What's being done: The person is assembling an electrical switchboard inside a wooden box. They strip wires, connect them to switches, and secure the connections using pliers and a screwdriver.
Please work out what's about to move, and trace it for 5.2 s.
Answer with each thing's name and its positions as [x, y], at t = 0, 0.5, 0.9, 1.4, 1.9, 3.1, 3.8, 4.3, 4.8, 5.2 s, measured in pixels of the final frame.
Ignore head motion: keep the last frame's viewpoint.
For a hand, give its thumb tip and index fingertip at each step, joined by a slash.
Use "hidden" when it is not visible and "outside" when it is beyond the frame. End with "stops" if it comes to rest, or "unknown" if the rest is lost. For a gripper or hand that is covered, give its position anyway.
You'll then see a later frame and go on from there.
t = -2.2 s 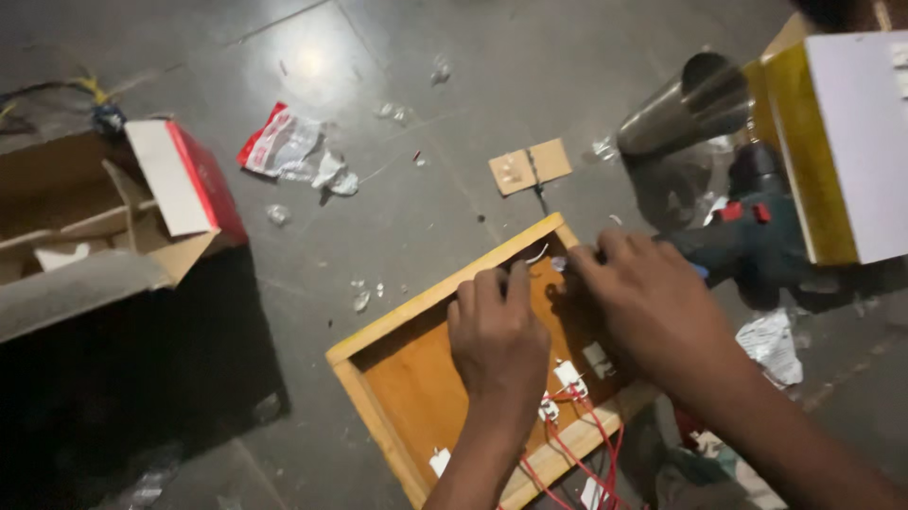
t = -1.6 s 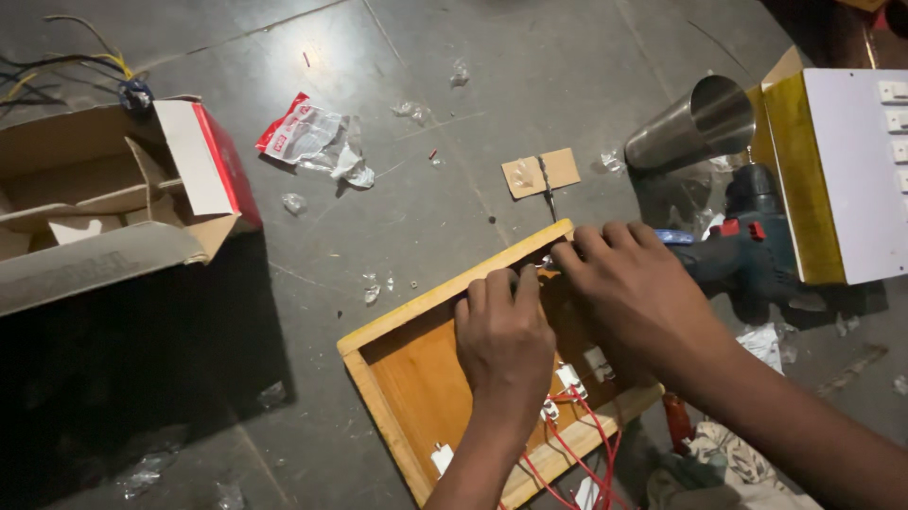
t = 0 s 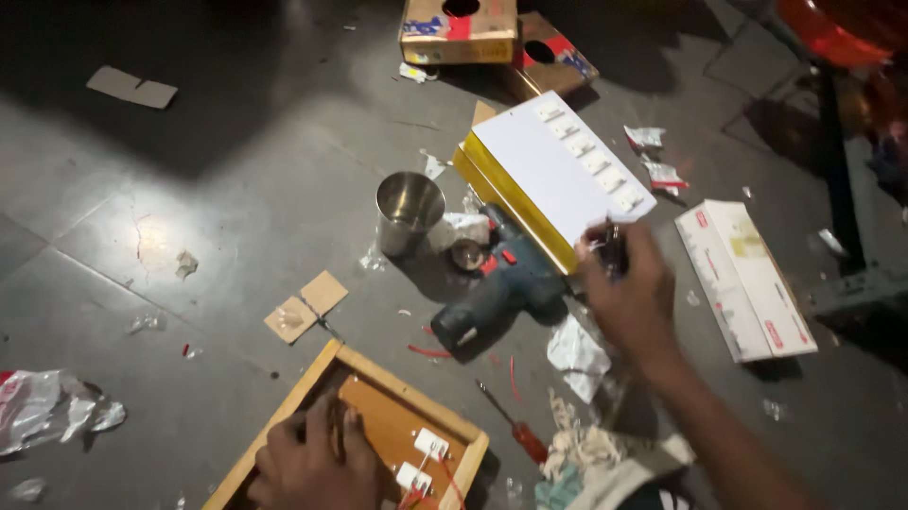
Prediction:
blue-handled wire stripper pliers: [607, 248] [596, 19] [635, 88] [541, 458] [593, 427] [508, 414] [488, 419] [476, 417] [468, 423] [492, 420]
short black wire: hidden hidden hidden [494, 435] [346, 480] [463, 422] [432, 418] [429, 415] [442, 434] [471, 424]
long black wire: hidden hidden [685, 153] [531, 182] [569, 177] [534, 194] [490, 166] stops
right hand: [582, 251]/[596, 241] [588, 49]/[599, 20] [623, 101]/[632, 86] [540, 401]/[524, 398] [574, 444]/[573, 439] [488, 446]/[493, 406] [460, 447]/[482, 417] [452, 448]/[476, 417] [470, 446]/[477, 418] [494, 453]/[496, 417]

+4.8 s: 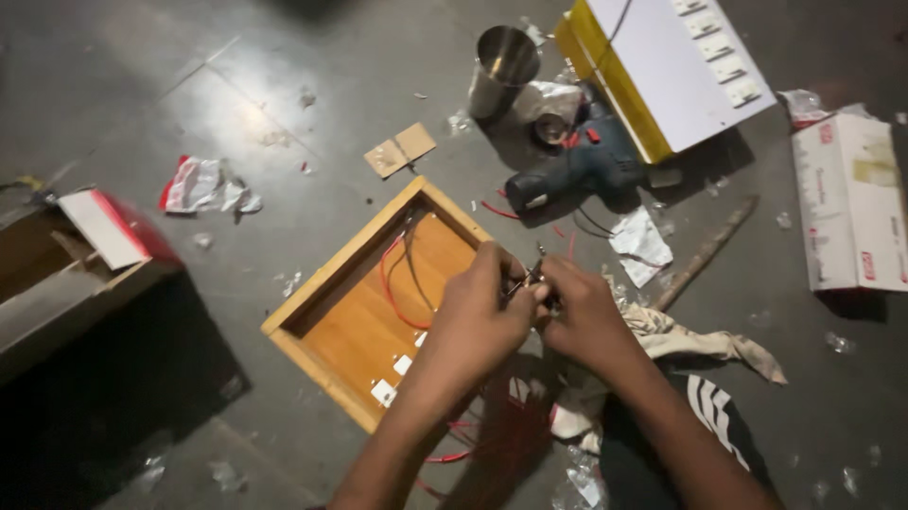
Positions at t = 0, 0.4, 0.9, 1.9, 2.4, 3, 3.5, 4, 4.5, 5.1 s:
blue-handled wire stripper pliers: [541, 283] [563, 284] [550, 284] [538, 260] stops
short black wire: [516, 288] [547, 279] [432, 277] [223, 274] [222, 278] [234, 272] [238, 279] [232, 283] stops
left hand: [539, 295]/[509, 277] [555, 303]/[522, 296] [274, 184]/[264, 192] [405, 245]/[402, 231] [415, 255]/[411, 243] [412, 263]/[417, 230] [410, 258]/[418, 236] [410, 255]/[413, 234] [410, 271]/[416, 237] [409, 267]/[411, 237]
right hand: [535, 307]/[547, 284] [557, 315]/[566, 285] [547, 253]/[577, 219] [422, 237]/[422, 228] [430, 256]/[430, 236] [444, 251]/[442, 226] [433, 233]/[433, 246] [429, 242]/[439, 243] [433, 250]/[438, 234] [436, 249]/[444, 236]

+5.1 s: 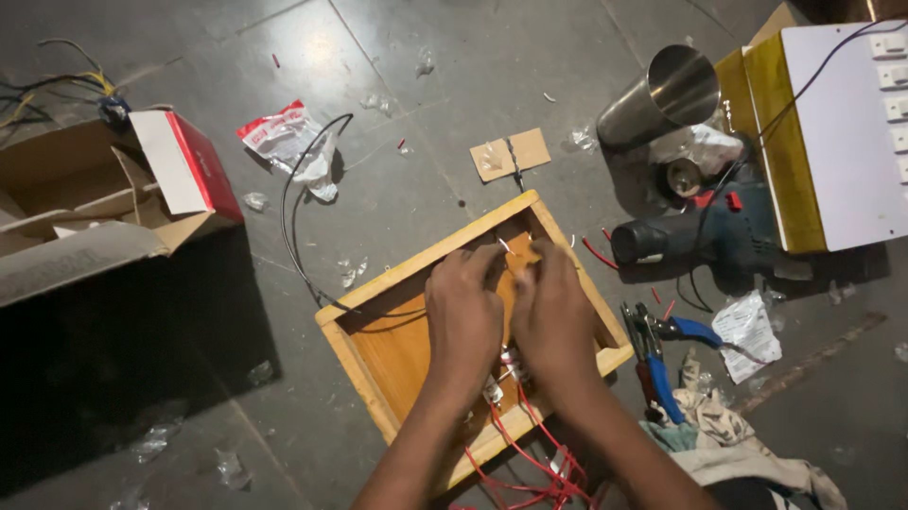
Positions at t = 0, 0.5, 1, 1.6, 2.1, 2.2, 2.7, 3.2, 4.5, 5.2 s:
right hand: [521, 269]/[531, 256] [524, 255]/[513, 262] [521, 252]/[513, 268] [517, 254]/[520, 258] [517, 256]/[521, 257] [520, 250]/[516, 261] [521, 260]/[531, 252] [525, 262]/[536, 249] [534, 251]/[526, 273] [537, 249]/[523, 272]

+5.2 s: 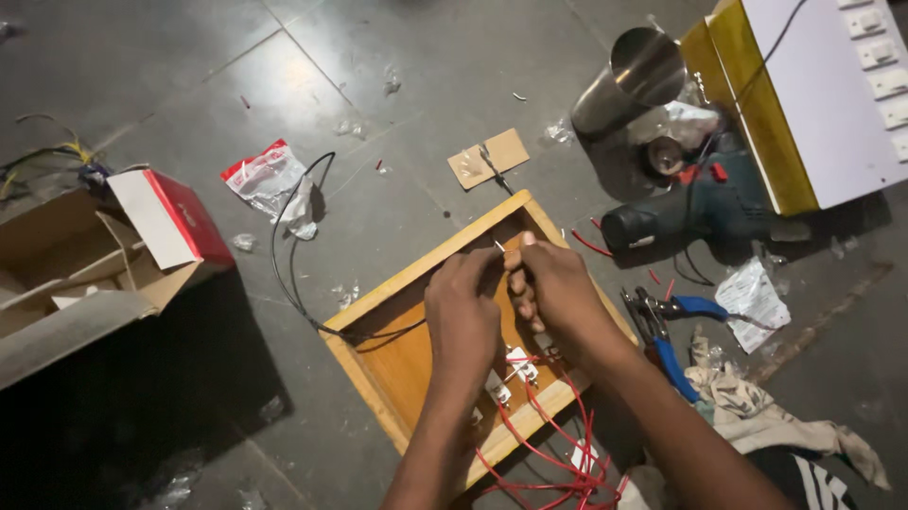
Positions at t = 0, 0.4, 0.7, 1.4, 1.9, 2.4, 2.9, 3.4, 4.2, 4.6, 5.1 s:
roll of black electrical tape: [664, 156] [664, 156] [664, 156] [664, 156] [664, 156] [648, 152] [616, 217] [612, 252] [592, 259] [592, 256] [554, 232]
short black wire: [284, 280] [281, 286] [275, 282] [285, 295] [282, 287] [305, 283] [305, 331] stops
left hand: [478, 283]/[495, 249] [475, 284]/[492, 251] [480, 278]/[492, 250] [473, 277]/[476, 253] [486, 282]/[471, 251] [509, 289]/[512, 273] [614, 272]/[606, 227] [587, 311]/[613, 266] [570, 336]/[597, 278] [598, 338]/[602, 277] [581, 275]/[577, 255]
right hand: [523, 245]/[514, 270] [510, 258]/[517, 259] [522, 247]/[524, 252] [521, 230]/[506, 257] [500, 242]/[492, 260] [643, 163]/[663, 156] [642, 245]/[628, 225] [640, 251]/[672, 193] [634, 252]/[659, 210] [646, 239]/[684, 209] [650, 246]/[664, 220]

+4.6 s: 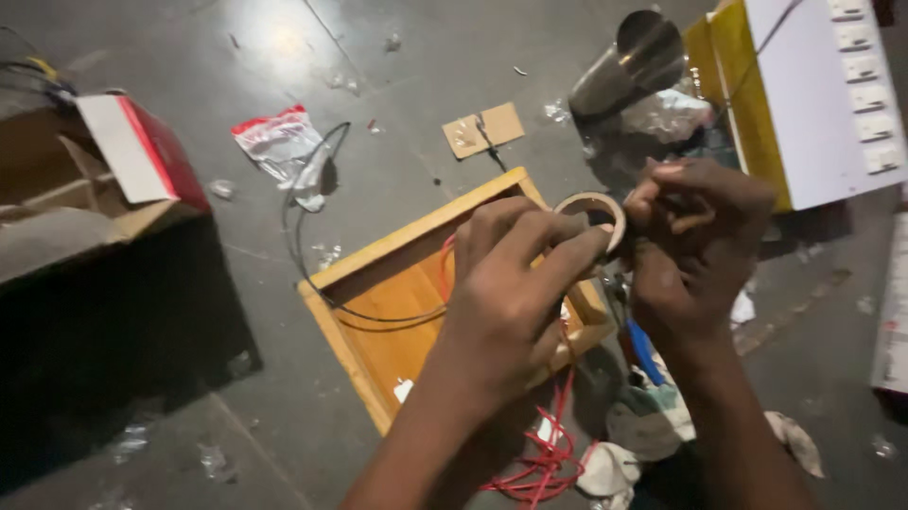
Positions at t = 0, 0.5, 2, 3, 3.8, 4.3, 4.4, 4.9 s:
roll of black electrical tape: [590, 225] [555, 199] [352, 199] stops
short black wire: [295, 254] [295, 254] [295, 265] [320, 260] stops
strip of black tape: hidden [623, 203] [560, 239] [511, 233] [501, 242] [497, 241] [496, 240] [505, 236]
left hand: [589, 303]/[605, 238] [580, 241]/[579, 218] [505, 245]/[489, 245] [493, 239]/[501, 232] [489, 244]/[497, 231] [491, 248]/[496, 226] [499, 257]/[503, 226] [494, 267]/[504, 228]
right hand: [644, 216]/[689, 184] [650, 220]/[668, 194] [552, 219]/[567, 185] [512, 235]/[553, 205] [519, 251]/[564, 213] [501, 241]/[544, 206] [504, 243]/[542, 213] [500, 244]/[516, 229]

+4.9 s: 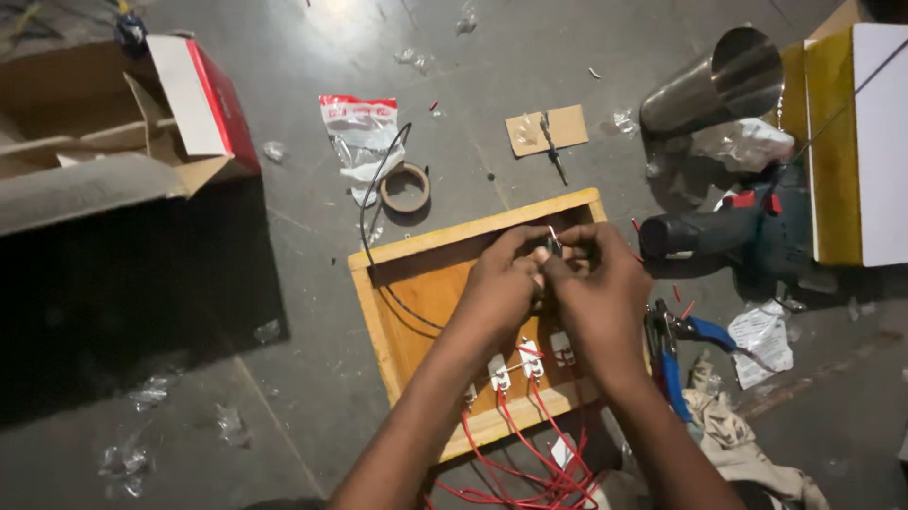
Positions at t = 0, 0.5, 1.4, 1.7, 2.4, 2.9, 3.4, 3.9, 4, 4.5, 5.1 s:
right hand: [549, 254]/[567, 241] [552, 244]/[556, 242] [553, 247]/[565, 230] [561, 247]/[593, 211] [543, 258]/[594, 196] [560, 244]/[610, 199] [563, 238]/[604, 193] [557, 240]/[607, 199] [554, 244]/[608, 204] [552, 251]/[597, 218] [559, 246]/[609, 214]

